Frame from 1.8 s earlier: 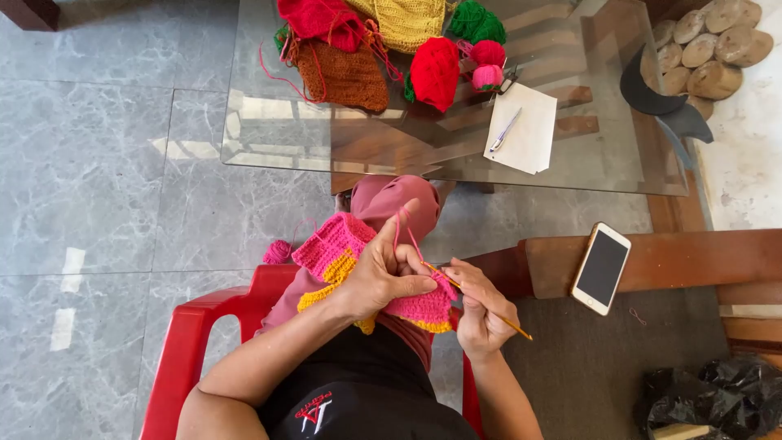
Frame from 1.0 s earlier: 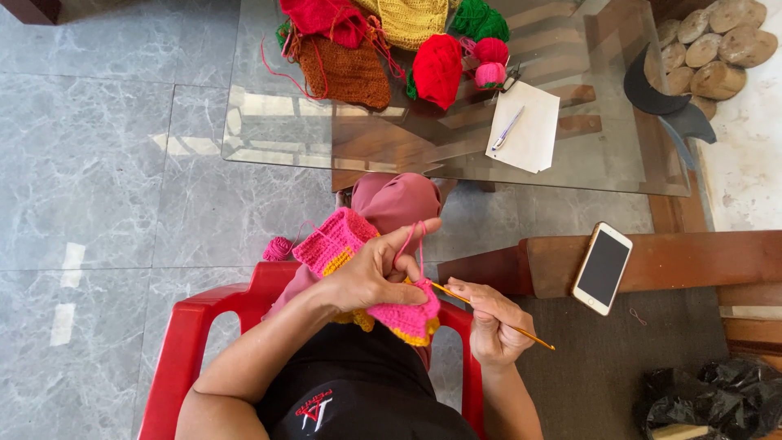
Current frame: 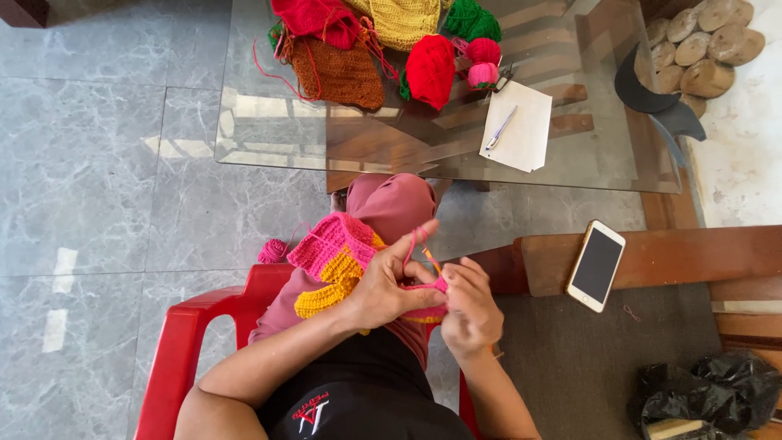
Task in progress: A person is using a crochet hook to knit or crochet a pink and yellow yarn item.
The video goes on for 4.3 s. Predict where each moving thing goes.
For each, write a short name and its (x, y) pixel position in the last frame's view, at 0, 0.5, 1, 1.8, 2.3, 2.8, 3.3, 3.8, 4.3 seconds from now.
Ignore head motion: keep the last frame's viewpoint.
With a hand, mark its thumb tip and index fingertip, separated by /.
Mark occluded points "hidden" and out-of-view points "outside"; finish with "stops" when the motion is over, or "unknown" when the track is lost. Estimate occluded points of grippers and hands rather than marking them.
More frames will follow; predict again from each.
orange crochet hook: (450, 286) (481, 285) (479, 303) (458, 317) (477, 331) (493, 302) (454, 296) (451, 299) (490, 316)
left hand: (449, 306)/(440, 223) (423, 297)/(436, 244) (418, 291)/(438, 252) (431, 282)/(439, 236) (431, 278)/(437, 251) (430, 284)/(433, 240) (435, 288)/(420, 210) (441, 294)/(411, 210) (430, 291)/(427, 216)
right hand: (449, 298)/(444, 290) (492, 284)/(476, 281) (467, 298)/(460, 289) (440, 297)/(439, 286) (469, 324)/(466, 316) (485, 297)/(476, 292) (441, 285)/(441, 280) (439, 294)/(441, 289) (488, 313)/(478, 300)

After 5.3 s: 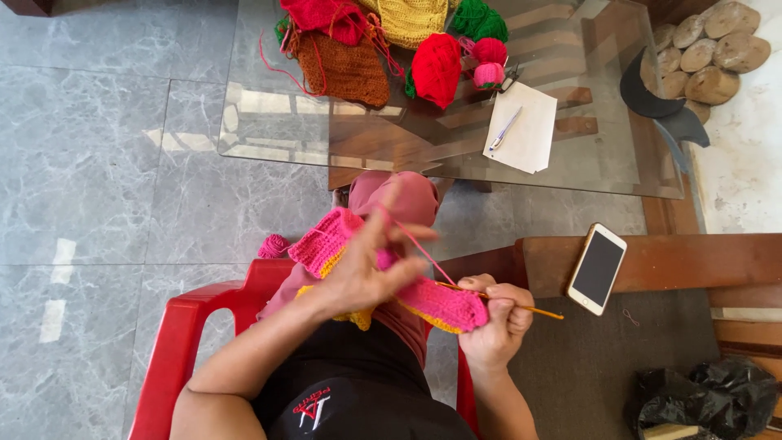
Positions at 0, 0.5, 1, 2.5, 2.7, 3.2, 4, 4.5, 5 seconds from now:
orange crochet hook: (499, 301) (497, 308) (497, 310) (483, 332) (484, 337) (482, 336) (469, 304) (486, 295) (492, 292)
left hand: (425, 264)/(399, 182) (421, 273)/(438, 208) (453, 313)/(442, 209) (435, 293)/(443, 224) (424, 296)/(448, 242) (412, 304)/(452, 264) (456, 290)/(446, 224) (454, 304)/(452, 228) (448, 294)/(458, 263)
right hand: (504, 302)/(492, 297) (502, 309)/(488, 305) (500, 310)/(490, 302) (478, 322)/(470, 315) (484, 330)/(471, 326) (478, 332)/(468, 325) (463, 302)/(459, 291) (487, 296)/(475, 290) (507, 295)/(489, 290)

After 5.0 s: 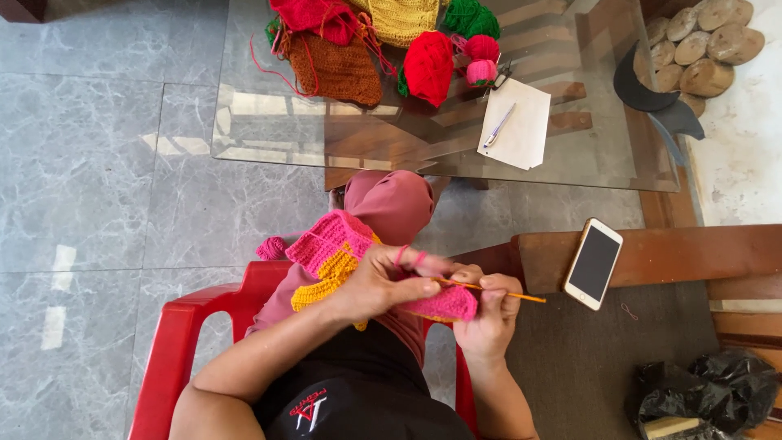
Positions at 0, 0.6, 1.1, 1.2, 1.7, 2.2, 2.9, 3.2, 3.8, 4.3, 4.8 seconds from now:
orange crochet hook: (486, 290) (499, 291) (503, 292) (503, 293) (497, 291) (488, 318) (486, 343) (503, 328) (463, 303) (486, 327) (498, 308)
pink and yellow crochet piece: (362, 270) (377, 278) (364, 270) (363, 271) stops
left hand: (443, 292)/(452, 262) (409, 272)/(381, 271) (445, 319)/(434, 210) (439, 307)/(434, 210) (427, 303)/(441, 217) (423, 285)/(446, 234) (433, 296)/(433, 215) (430, 291)/(446, 230) (446, 288)/(443, 228) (436, 290)/(438, 232) (441, 292)/(448, 254)
right hand: (501, 292)/(484, 288) (511, 290)/(498, 289) (515, 290)/(500, 288) (514, 292)/(496, 286) (505, 288)/(488, 284) (480, 315)/(471, 298) (475, 336)/(474, 321) (503, 331)/(494, 314) (456, 295)/(454, 283) (484, 316)/(478, 315) (493, 306)/(485, 300)

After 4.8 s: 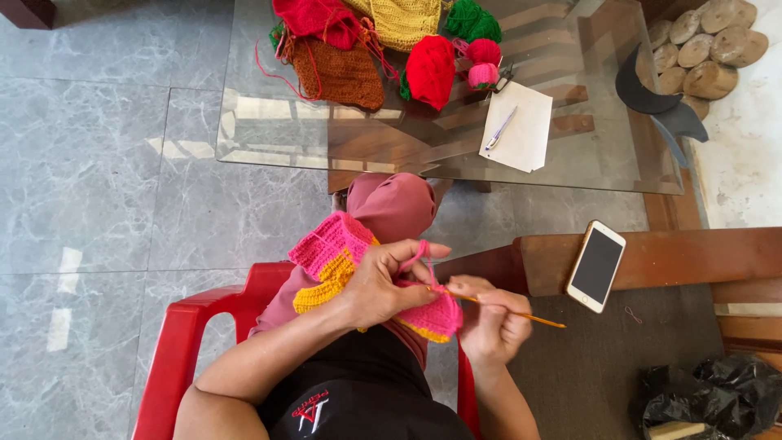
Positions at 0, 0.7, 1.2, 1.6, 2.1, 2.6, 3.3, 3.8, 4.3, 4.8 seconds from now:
orange crochet hook: (499, 308) (497, 299) (468, 309) (501, 329) (502, 334) (498, 316) (486, 303) (495, 286) (501, 293) (485, 324)
left hand: (441, 292)/(449, 254) (452, 327)/(444, 213) (453, 305)/(430, 209) (436, 298)/(443, 217) (436, 309)/(453, 228) (421, 308)/(454, 251) (460, 311)/(464, 235) (439, 299)/(450, 280) (432, 297)/(433, 302) (437, 279)/(437, 282)
right hand: (494, 306)/(486, 300) (504, 300)/(491, 296) (461, 315)/(459, 304) (496, 326)/(486, 317) (500, 332)/(489, 325) (499, 315)/(483, 309) (491, 297)/(478, 294) (506, 283)/(486, 283) (503, 291)/(489, 290) (475, 318)/(472, 298)

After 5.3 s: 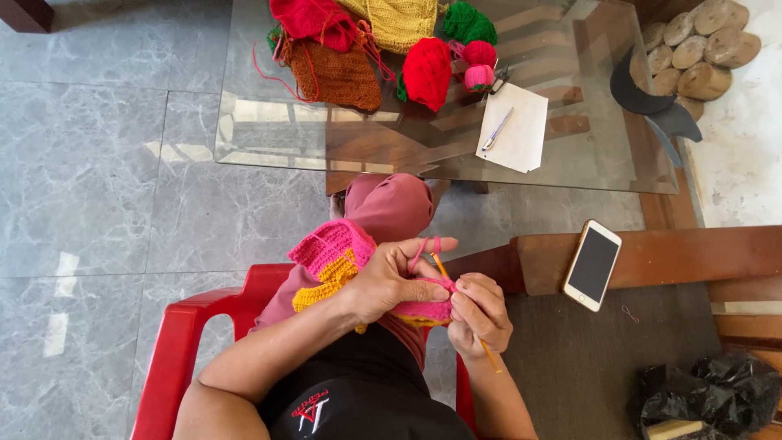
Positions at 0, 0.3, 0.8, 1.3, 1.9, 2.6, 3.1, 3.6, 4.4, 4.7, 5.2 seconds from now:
orange crochet hook: (467, 313) (486, 333) (486, 301) (506, 302) (477, 307) (511, 323) (473, 307) (478, 321) (484, 337) (492, 343) (488, 349)
pink and yellow crochet piece: (359, 275) (360, 271) (367, 273) (385, 279) (364, 269) (367, 275) (363, 271) (361, 270) (362, 271) (361, 275) (359, 277)
left hand: (449, 300)/(456, 243) (436, 275)/(446, 249) (457, 301)/(450, 277) (421, 241)/(408, 254) (464, 296)/(444, 216) (441, 291)/(455, 232) (455, 286)/(447, 223) (447, 280)/(453, 231) (435, 282)/(451, 243) (430, 294)/(459, 261) (409, 317)/(458, 293)
right hand: (452, 314)/(452, 302) (481, 325)/(476, 316) (481, 300)/(470, 289) (513, 300)/(495, 303) (473, 306)/(473, 298) (513, 324)/(503, 313) (472, 302)/(467, 295) (482, 308)/(473, 312) (485, 333)/(479, 325) (489, 333)/(480, 331) (478, 340)/(471, 338)

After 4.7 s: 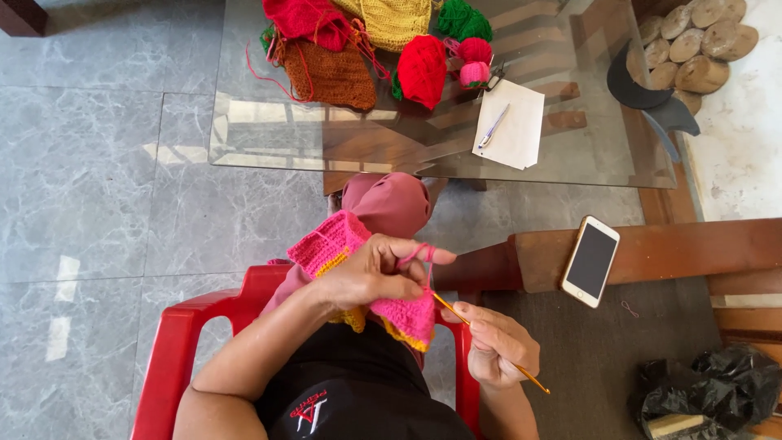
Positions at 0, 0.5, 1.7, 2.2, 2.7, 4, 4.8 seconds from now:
orange crochet hook: (489, 341) (484, 348) (480, 330) (490, 288) (492, 309) (486, 292) (495, 298)
left hand: (425, 293)/(454, 260) (404, 317)/(454, 292) (401, 303)/(445, 290) (440, 296)/(449, 248) (434, 294)/(444, 245) (446, 301)/(453, 251) (438, 307)/(451, 250)
right hand: (485, 332)/(477, 329) (474, 339)/(467, 336) (486, 332)/(467, 331) (499, 290)/(484, 286) (488, 304)/(482, 300) (496, 293)/(486, 289) (501, 302)/(491, 296)

